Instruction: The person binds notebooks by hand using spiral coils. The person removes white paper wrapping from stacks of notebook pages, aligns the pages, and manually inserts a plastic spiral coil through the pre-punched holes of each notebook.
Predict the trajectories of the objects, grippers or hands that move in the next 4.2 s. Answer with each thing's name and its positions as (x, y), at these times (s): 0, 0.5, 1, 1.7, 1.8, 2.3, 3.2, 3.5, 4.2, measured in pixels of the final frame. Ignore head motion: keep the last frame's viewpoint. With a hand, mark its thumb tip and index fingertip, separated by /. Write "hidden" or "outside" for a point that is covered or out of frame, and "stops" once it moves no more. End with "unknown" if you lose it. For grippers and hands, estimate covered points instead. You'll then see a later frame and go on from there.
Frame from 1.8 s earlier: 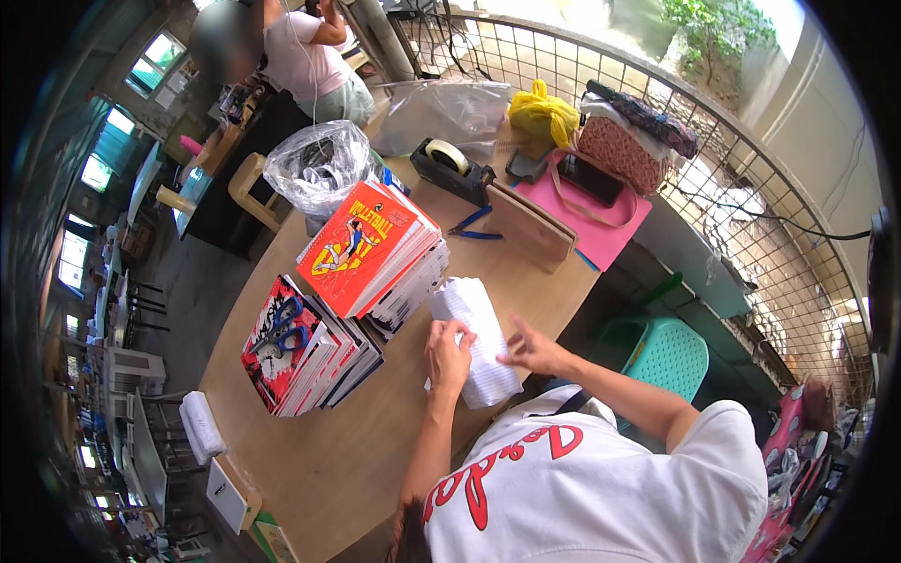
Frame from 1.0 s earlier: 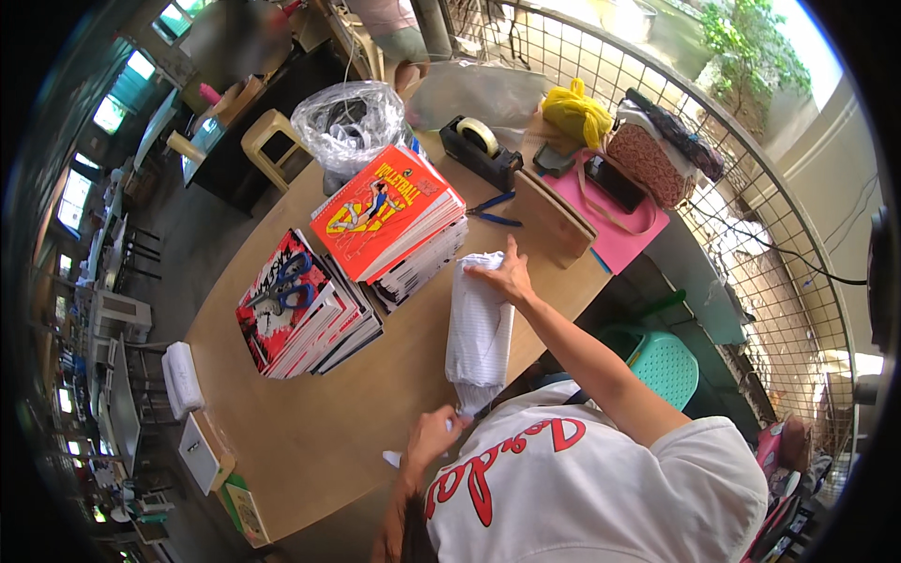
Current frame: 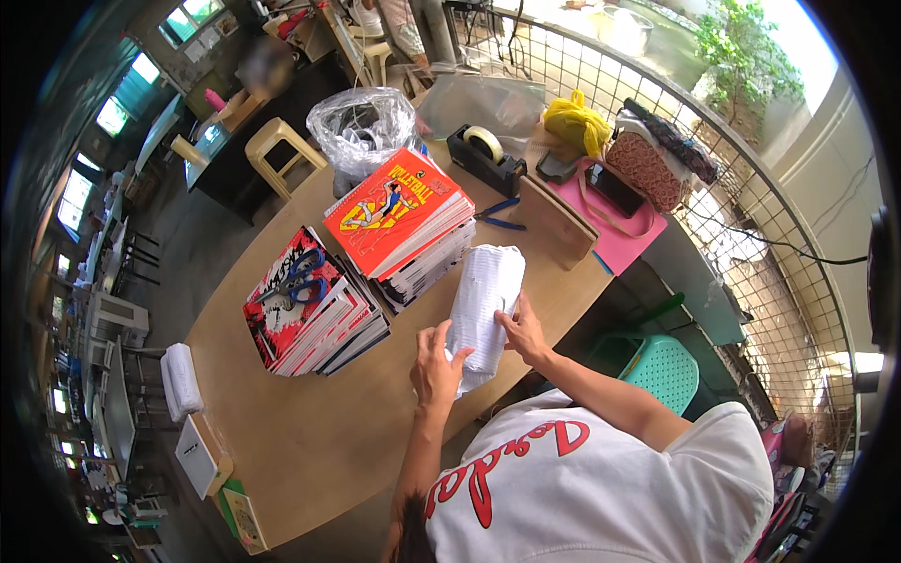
white paper wrapping: (483, 312) (474, 316) (462, 325) (458, 334) (461, 330) (500, 284) (497, 270) stops
bundle of black spiral coils: hidden hidden hidden (468, 317) (469, 310) (481, 266) stops
narrow strip of white paper: (441, 417) (454, 394) hidden hidden hidden (512, 355) (491, 385) (484, 395) (325, 234)
slotted wooden holder: (558, 220) (558, 220) (558, 220) (558, 220) (558, 220) (558, 220) (391, 389) (405, 375) (405, 375)
blue box with clear plastic bag: (363, 132) (363, 132) (363, 132) (363, 132) (363, 132) (363, 132) (363, 132) (363, 132) (369, 156)
left hand: (470, 347)/(447, 325) (465, 328)/(440, 318) (457, 334)/(418, 324) (453, 338)/(417, 329) (456, 333)/(426, 332) (485, 315)/(487, 323) (508, 366)/(500, 360) (472, 377)/(467, 373) (311, 170)/(308, 171)
right hand: (495, 313)/(523, 293) (535, 306)/(526, 283) (505, 303)/(512, 303) (488, 302)/(489, 310) (484, 298)/(487, 307) (501, 254)/(502, 229) (429, 386)/(398, 376) (436, 329)/(414, 309) (436, 176)/(445, 172)

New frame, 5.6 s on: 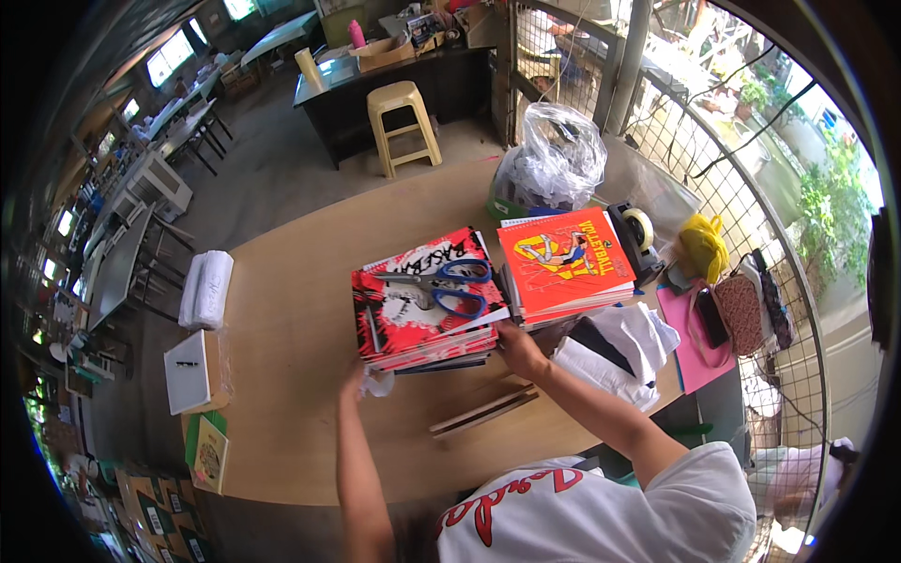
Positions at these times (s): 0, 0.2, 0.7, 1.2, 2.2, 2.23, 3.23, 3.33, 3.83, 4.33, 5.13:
narrow strip of white paper: (377, 381) (389, 389) (399, 396) (346, 402) (478, 362) (479, 364) (435, 404) (442, 415) (574, 416) (546, 445) (546, 422)
stack of red and black baseball notebooks: (427, 301) (428, 305) (441, 309) (356, 315) (329, 326) stops
stack of orange volleyball notebooks: (566, 265) (566, 265) (566, 265) (566, 265) (528, 280) (529, 280) (466, 294) (480, 282) stops
blue-handled pliers: (619, 296) (619, 296) (619, 296) (619, 296) (619, 296) (619, 296) (619, 296) (619, 296) (624, 305) (675, 343) (675, 343)
black tape dispenser: (636, 242) (636, 242) (636, 242) (636, 242) (636, 242) (636, 242) (636, 242) (636, 242) (636, 242) (624, 237) (669, 268)
left hand: (356, 355)/(360, 355) (384, 357)/(387, 356) (393, 366)/(395, 366) (328, 373)/(337, 374) (479, 327)/(474, 329) (479, 327)/(475, 330) (429, 365)/(420, 350) (440, 386)/(426, 358) (595, 425)/(593, 396) (571, 416)/(564, 418) (604, 385)/(598, 372)
right hand: (501, 317)/(483, 313) (495, 306)/(480, 311) (487, 343)/(483, 314) (406, 311)/(401, 323) (584, 247)/(556, 266) (583, 247)/(555, 267) (558, 270)/(545, 265) (613, 271)/(605, 256) (623, 325)/(624, 304) (623, 275)/(641, 250) (607, 348)/(606, 339)

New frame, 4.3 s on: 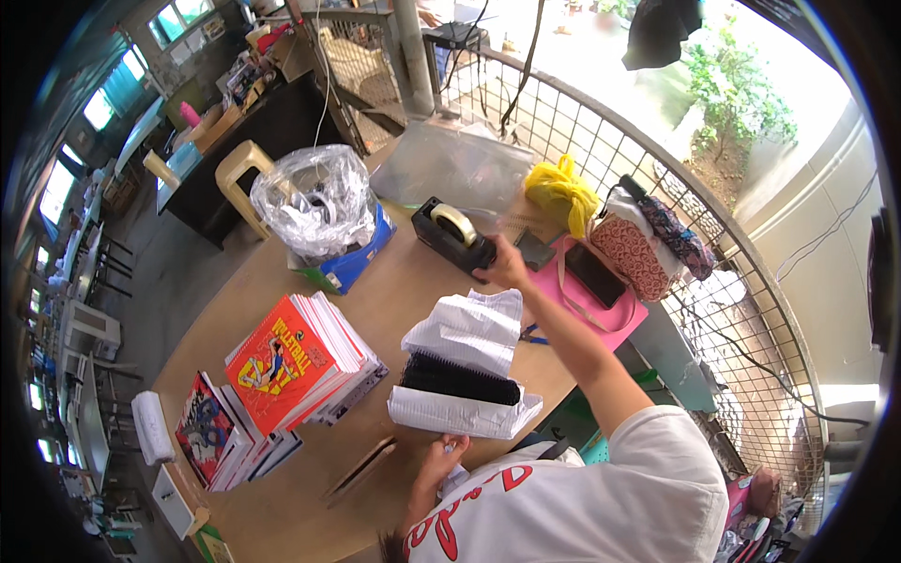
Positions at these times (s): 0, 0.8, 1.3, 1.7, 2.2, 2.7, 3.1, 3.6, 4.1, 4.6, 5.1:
white paper wrapping: (465, 363) (464, 361) (453, 366) (448, 370) (457, 367) (461, 295) (462, 296) (473, 298) (478, 294) (481, 314) (477, 322)
bundle of black spiral coils: (459, 381) (444, 375) (445, 385) (443, 386) (456, 379) (461, 314) (458, 324) (461, 329) (463, 327) (467, 347) (466, 343)
narrow strip of white paper: (452, 472) (430, 458) (414, 448) (432, 459) (454, 472) (475, 438) (436, 391) hidden hidden hidden (433, 383)
black tape dispenser: (453, 235) (507, 256) stops
left hand: (465, 438)/(465, 438) (462, 417)/(449, 406) (460, 438)/(457, 429) unknown
right hand: (473, 272)/(488, 235) (455, 375)/(451, 366) (455, 378)/(450, 368) (456, 376)/(450, 365) (489, 374)/(513, 334) (480, 293)/(485, 294) (471, 280)/(495, 284) (512, 328)/(522, 328) (538, 349)/(545, 330) (531, 413)/(525, 404) (523, 429)/(512, 415)

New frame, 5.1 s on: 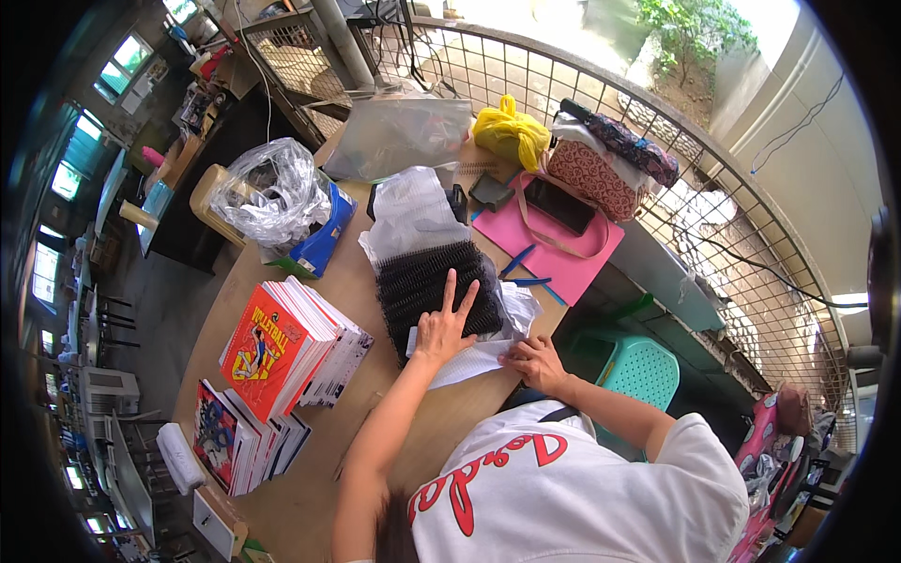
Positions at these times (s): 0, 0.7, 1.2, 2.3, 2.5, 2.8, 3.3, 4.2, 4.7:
white paper wrapping: (432, 267) (430, 261) (400, 266) stops
narrow strip of white paper: (414, 342) (425, 343) (427, 342) (363, 286) hidden hidden hidden hidden hidden
crumpled scrap of white paper: hidden (522, 322) (568, 312) (376, 274) (372, 182) (248, 196) (248, 209) hidden hidden
teal plastic stool: (635, 376) (635, 376) (635, 376) (635, 376) (635, 376) (635, 376) (635, 376) (635, 376) (630, 393)
left hand: (467, 339)/(475, 279) (482, 346)/(482, 273) (482, 345)/(484, 272) (485, 291)/(439, 233) (389, 206)/(340, 175) (241, 207)/(228, 184) (234, 220)/(209, 178) (436, 507)/(432, 478) (439, 479)/(439, 451)
right hand: (518, 373)/(503, 360) (548, 322)/(551, 325) (585, 326)/(594, 322) (453, 247)/(409, 239) (378, 194)/(373, 196) (256, 198)/(251, 194) (257, 218)/(253, 199) (520, 449)/(526, 446) (601, 423)/(605, 438)

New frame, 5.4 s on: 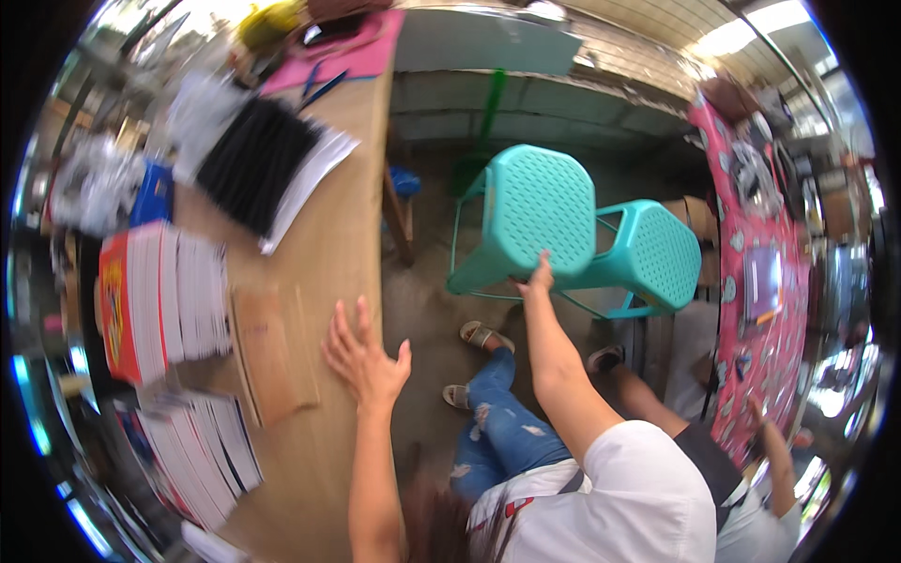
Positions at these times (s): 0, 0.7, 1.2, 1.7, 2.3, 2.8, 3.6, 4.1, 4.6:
bundle of black spiral coils: (259, 163) (259, 163) (259, 163) (259, 163) (259, 163) (259, 163) (259, 163) (240, 168) (232, 147)
teal plastic stool: (538, 215) (511, 302) (510, 260) (561, 216) (561, 216) hidden hidden hidden hidden
left hand: (403, 347)/(360, 298) (367, 348)/(350, 313) (357, 367)/(358, 339) (329, 458)/(321, 443) (659, 543)/(599, 545) (455, 338)/(437, 329) (451, 312)/(441, 309) (318, 397)/(288, 409) (288, 388)/(261, 405)
right hand: (548, 248)/(535, 254) (550, 352)/(571, 354) (544, 276)/(565, 271) (465, 223)/(472, 207) (443, 264)/(418, 260) (314, 163)/(282, 149) (335, 161)/(310, 111) (295, 218)/(247, 208) (286, 200)/(235, 188)

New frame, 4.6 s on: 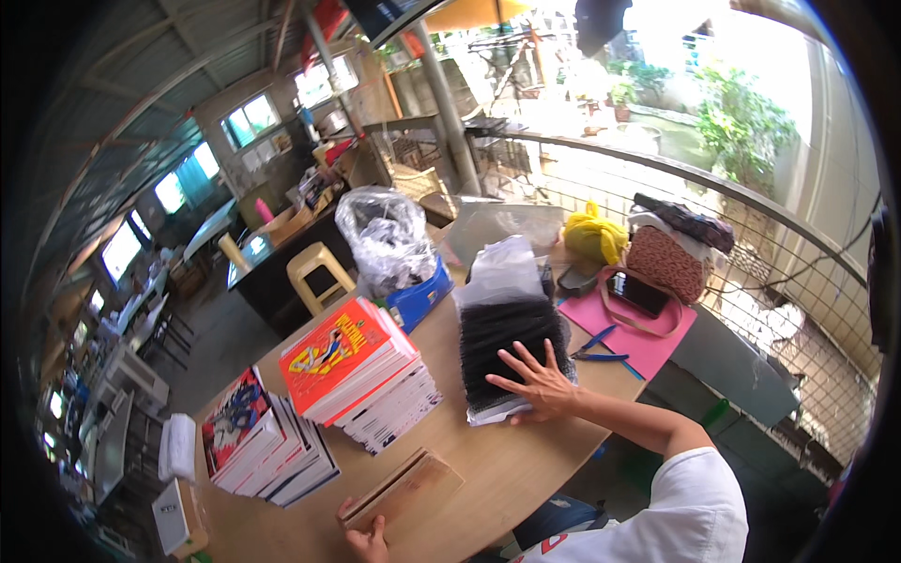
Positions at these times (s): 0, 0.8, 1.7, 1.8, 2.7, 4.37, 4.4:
bundle of black spiral coils: (512, 349) (463, 372) (463, 372) (463, 372) (463, 372) (501, 346) (501, 346)
slotted wooden holder: (403, 495) (410, 468) (404, 486) (404, 486) (436, 479) (421, 486) (420, 486)
single orange volleyball notebook: hidden (319, 360) (321, 331) (358, 380) (429, 455) (388, 487) (387, 487)
left hand: (382, 513)/(351, 498) (408, 492)/(379, 476) (275, 346)/(255, 345) (301, 411)/(263, 388) (394, 495)/(373, 474) (445, 451)/(439, 450) (445, 452)/(439, 451)
right hand: (513, 419)/(489, 379) (448, 468)/(422, 418) (425, 358)/(447, 275) (410, 370)/(404, 301) (467, 465)/(460, 412) (512, 408)/(486, 375) (508, 406)/(484, 374)

